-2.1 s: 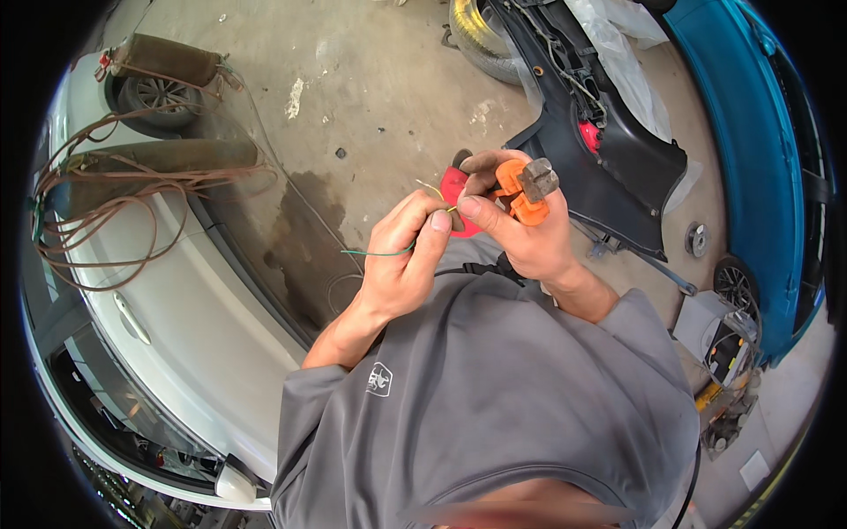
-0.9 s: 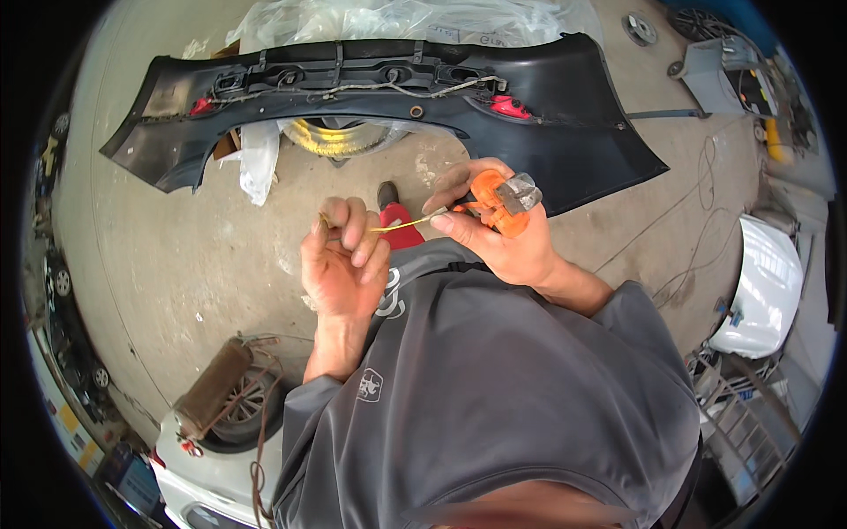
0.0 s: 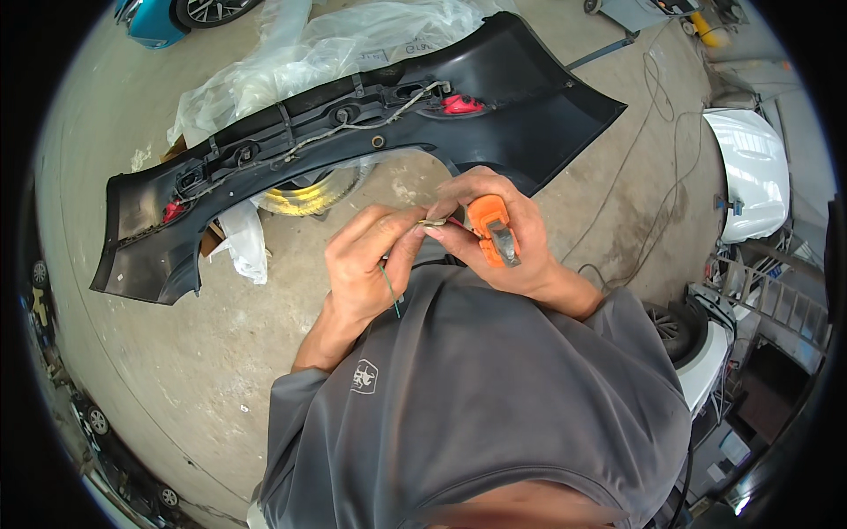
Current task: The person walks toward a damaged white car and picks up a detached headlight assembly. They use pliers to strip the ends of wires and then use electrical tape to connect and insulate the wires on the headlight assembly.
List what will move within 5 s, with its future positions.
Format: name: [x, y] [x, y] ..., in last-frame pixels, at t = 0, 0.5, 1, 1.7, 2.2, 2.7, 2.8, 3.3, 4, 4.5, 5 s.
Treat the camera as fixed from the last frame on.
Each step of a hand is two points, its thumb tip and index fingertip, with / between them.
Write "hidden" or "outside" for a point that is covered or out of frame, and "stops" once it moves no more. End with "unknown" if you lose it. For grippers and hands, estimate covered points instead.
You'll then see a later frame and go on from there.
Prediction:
orange-handled cutting pliers: [494, 229] [505, 226] [480, 203] [480, 208] [538, 231] [585, 283] [586, 282] [593, 282] [592, 246] [600, 247] [613, 247]
short yellow wire: [427, 222] [446, 224] [444, 195] [451, 207] [548, 212] [615, 272] [616, 275] [608, 232] [606, 240] [609, 245] [604, 234]
short green wire: [392, 290] [408, 287] [410, 277] [418, 274] [500, 241] [585, 259] [589, 262] [583, 255] [573, 243] [581, 254] [585, 258]
left hand: [419, 226]/[422, 210] [436, 225]/[437, 213] [436, 209]/[433, 205] [447, 213]/[447, 208] [541, 215]/[540, 212] [613, 274]/[605, 272] [614, 271]/[607, 269] [606, 233]/[597, 236] [604, 242]/[604, 239] [603, 245]/[607, 240] [615, 229]/[616, 212]
right hand: [433, 233]/[445, 187] [453, 229]/[463, 185] [464, 213]/[466, 185] [459, 218]/[471, 199] [520, 230]/[528, 226] [579, 266]/[574, 273] [583, 266]/[576, 273] [588, 272]/[579, 274] [587, 247]/[598, 238] [597, 246]/[612, 239] [603, 239]/[609, 238]

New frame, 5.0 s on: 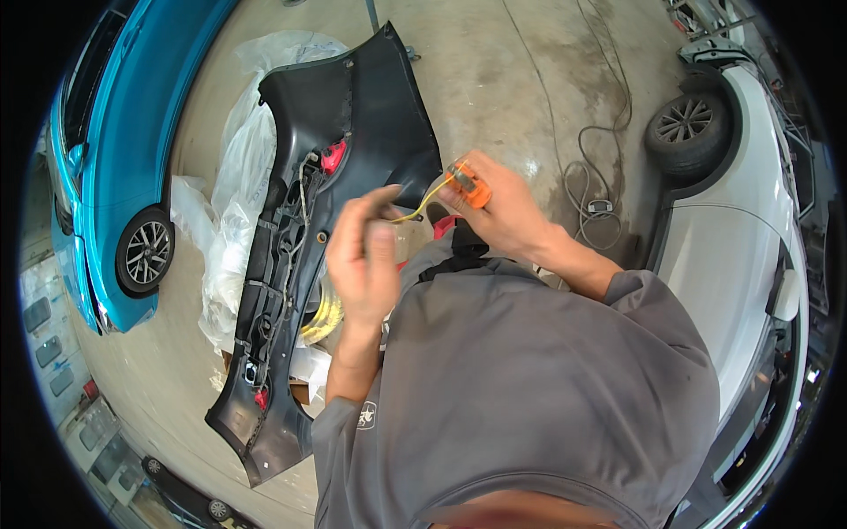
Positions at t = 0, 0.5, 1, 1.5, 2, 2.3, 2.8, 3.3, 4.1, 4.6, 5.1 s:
orange-handled cutting pliers: [467, 185] [452, 190] [438, 198] [436, 201] [437, 205] [435, 208] [434, 207] [418, 200] [429, 208] [430, 204] [433, 215]
short yellow wire: [418, 209] [412, 208] [415, 211] [417, 215] [419, 219] [418, 219] [418, 223] [387, 211] [383, 195] [362, 195] [366, 203]
short green wire: [405, 269] [400, 280] [406, 286] [403, 279] [402, 285] [402, 286] [406, 288] [384, 251] [383, 255] [382, 258] [391, 263]
left hand: [391, 218]/[390, 188] [408, 229]/[392, 208] [407, 226]/[400, 211] [409, 230]/[402, 216] [410, 233]/[401, 219] [409, 235]/[400, 223] [409, 236]/[400, 227] [389, 224]/[384, 214] [372, 209]/[380, 219] [386, 217]/[391, 218] [403, 228]/[396, 227]
right hand: [443, 196]/[453, 183] [435, 193]/[445, 177] [436, 194]/[432, 173] [436, 195]/[428, 173] [436, 200]/[428, 177] [435, 203]/[429, 182] [430, 203]/[425, 178] [427, 204]/[424, 184] [414, 232]/[414, 214] [423, 224]/[416, 201] [435, 228]/[418, 209]

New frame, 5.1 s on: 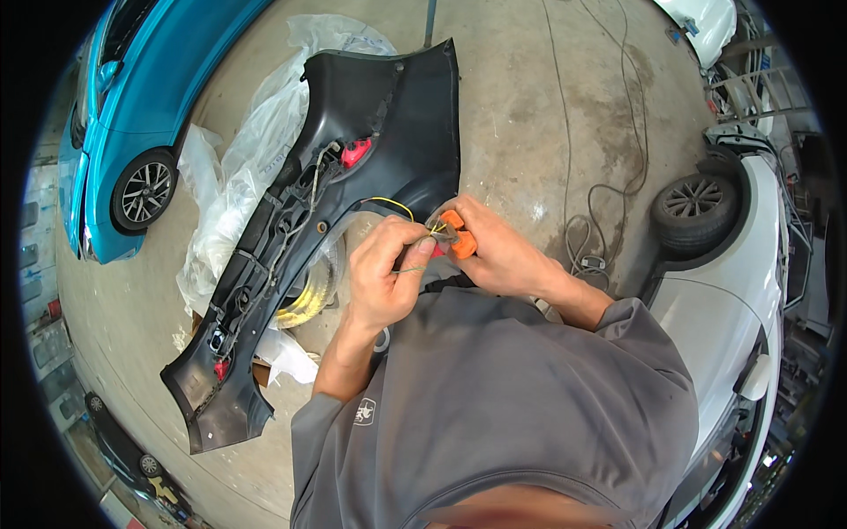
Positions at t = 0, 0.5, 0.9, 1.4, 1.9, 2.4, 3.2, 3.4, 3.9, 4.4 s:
orange-handled cutting pliers: [454, 234] [457, 256] [538, 170] [472, 209] [451, 228] [461, 224] [462, 228] [460, 230] stops
short yellow wire: [400, 206] [420, 214] [388, 211] [388, 201] [390, 203] [393, 205] [397, 210] [398, 210] [396, 236] [399, 231]
short green wire: [409, 270] [417, 273] [388, 243] [401, 217] [366, 205] [373, 206] [379, 211] [380, 211] [435, 233] [434, 232]
left hand: [428, 240]/[423, 237] [435, 254]/[423, 259] [381, 245]/[390, 255] [409, 221]/[404, 219] [420, 235]/[407, 218] [427, 236]/[420, 227] [431, 240]/[427, 235] [428, 240]/[425, 235] [420, 236]/[423, 235] [421, 238]/[424, 228]
right hand: [452, 247]/[442, 225] [436, 272]/[441, 254] [519, 164]/[517, 165] [462, 225]/[455, 196] [455, 238]/[443, 211] [464, 233]/[454, 207] [463, 236]/[453, 210] [461, 235]/[451, 209] [459, 230]/[446, 201] [456, 231]/[444, 205]

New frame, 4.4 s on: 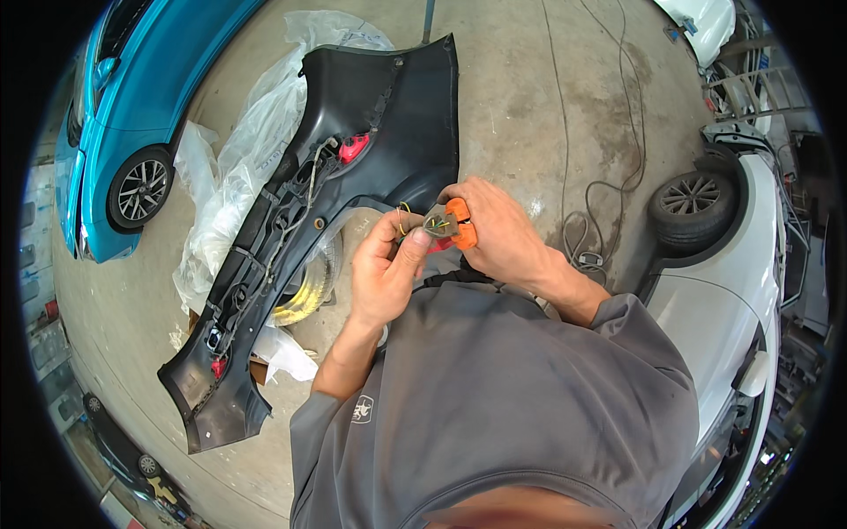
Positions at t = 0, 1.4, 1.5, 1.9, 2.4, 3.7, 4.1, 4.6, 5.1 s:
orange-handled cutting pliers: [457, 224] [491, 191] [532, 163] [465, 201] [449, 205] [451, 210] [468, 211] [493, 226] [577, 216]
short yellow wire: [401, 225] [378, 202] [356, 202] [379, 176] [367, 175] [375, 201] [408, 201] [448, 197] [468, 193]
short green wire: [435, 226] [362, 208] [356, 206] [346, 176] [373, 217] [423, 208] [442, 218] [478, 220] hidden
left hand: [423, 232]/[426, 222] [355, 211]/[361, 244] [330, 207]/[341, 237] [322, 193]/[350, 208] [307, 202]/[329, 201] [410, 218]/[405, 208] [439, 226]/[436, 215] [470, 224]/[470, 216] [488, 201]/[489, 206]
right hand: [457, 226]/[446, 199] [461, 208]/[465, 195] [506, 160]/[511, 158] [425, 220]/[421, 194] [410, 227]/[410, 216] [443, 220]/[443, 196] [462, 217]/[464, 190] [469, 229]/[489, 220] [580, 194]/[562, 183]

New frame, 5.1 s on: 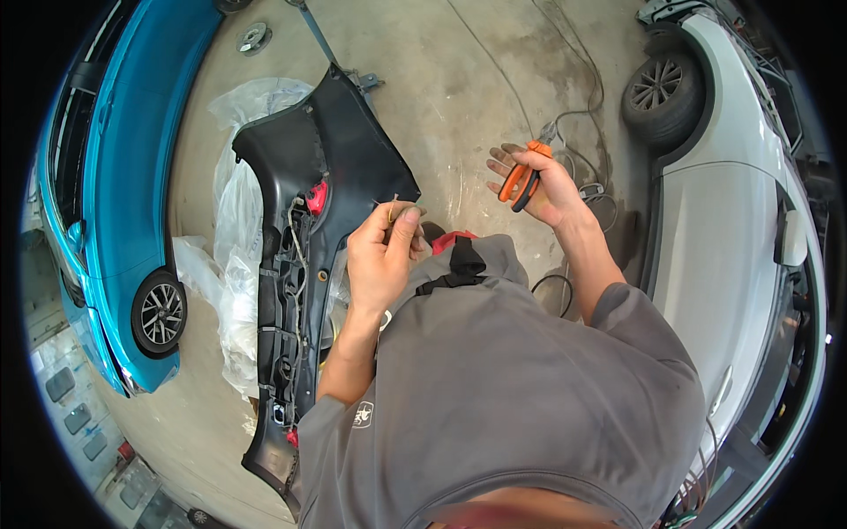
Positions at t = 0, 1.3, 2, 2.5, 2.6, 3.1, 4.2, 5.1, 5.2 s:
orange-handled cutting pliers: [528, 169] [396, 288] [362, 253] [357, 250] [354, 253] [341, 264] [345, 278] [359, 271] [353, 275]
short yellow wire: [392, 212] [333, 304] [344, 252] [337, 247] [336, 250] [321, 262] [330, 265] stops
short green wire: hidden hidden [357, 255] [332, 249] [331, 251] [315, 263] hidden [327, 267] [328, 269]
left hand: [412, 210]/[419, 212] [341, 299]/[348, 299] [355, 262]/[352, 259] [348, 257]/[345, 253] [345, 259]/[343, 256] [330, 271]/[327, 268] [333, 272]/[335, 276] [333, 278]/[339, 278] [334, 279]/[340, 280]
right hand: [518, 148]/[500, 144] [397, 297]/[399, 289] [371, 258]/[362, 246] [366, 250]/[357, 239] [364, 252]/[354, 241] [353, 260]/[339, 251] [344, 279]/[345, 275] [364, 276]/[358, 260] [360, 278]/[351, 261]

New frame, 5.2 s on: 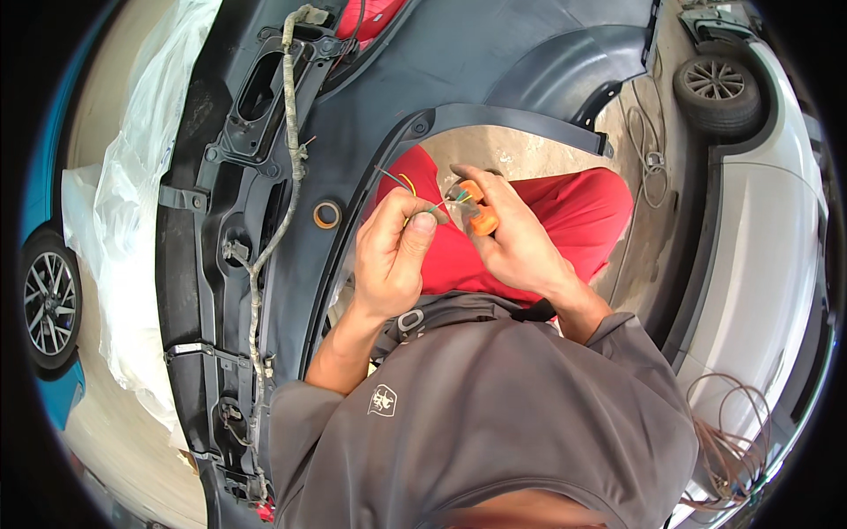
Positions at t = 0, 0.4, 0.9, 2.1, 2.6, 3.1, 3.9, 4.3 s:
orange-handled cutting pliers: [474, 209] [468, 212] [466, 221] [478, 188] [342, 144] stops
short yellow wire: [410, 186] [416, 188] [427, 192] [337, 203] [299, 244] [327, 241] [344, 201] [353, 179]
short green wire: [397, 180] [403, 179] [422, 178] [324, 197] [310, 240] [343, 238] [407, 83] [370, 108]
left hand: [427, 212]/[431, 219] [440, 218]/[435, 218] [443, 212]/[443, 216] [331, 212]/[348, 215] [304, 251]/[322, 251] [334, 246]/[355, 247] [366, 182]/[348, 153] [317, 161]/[302, 144]
right hand: [472, 219]/[460, 168] [475, 222]/[459, 175] [448, 234]/[449, 214] [468, 204]/[473, 172] [350, 142]/[344, 129] [350, 245]/[342, 231] [400, 38]/[407, 49] [353, 84]/[348, 85]

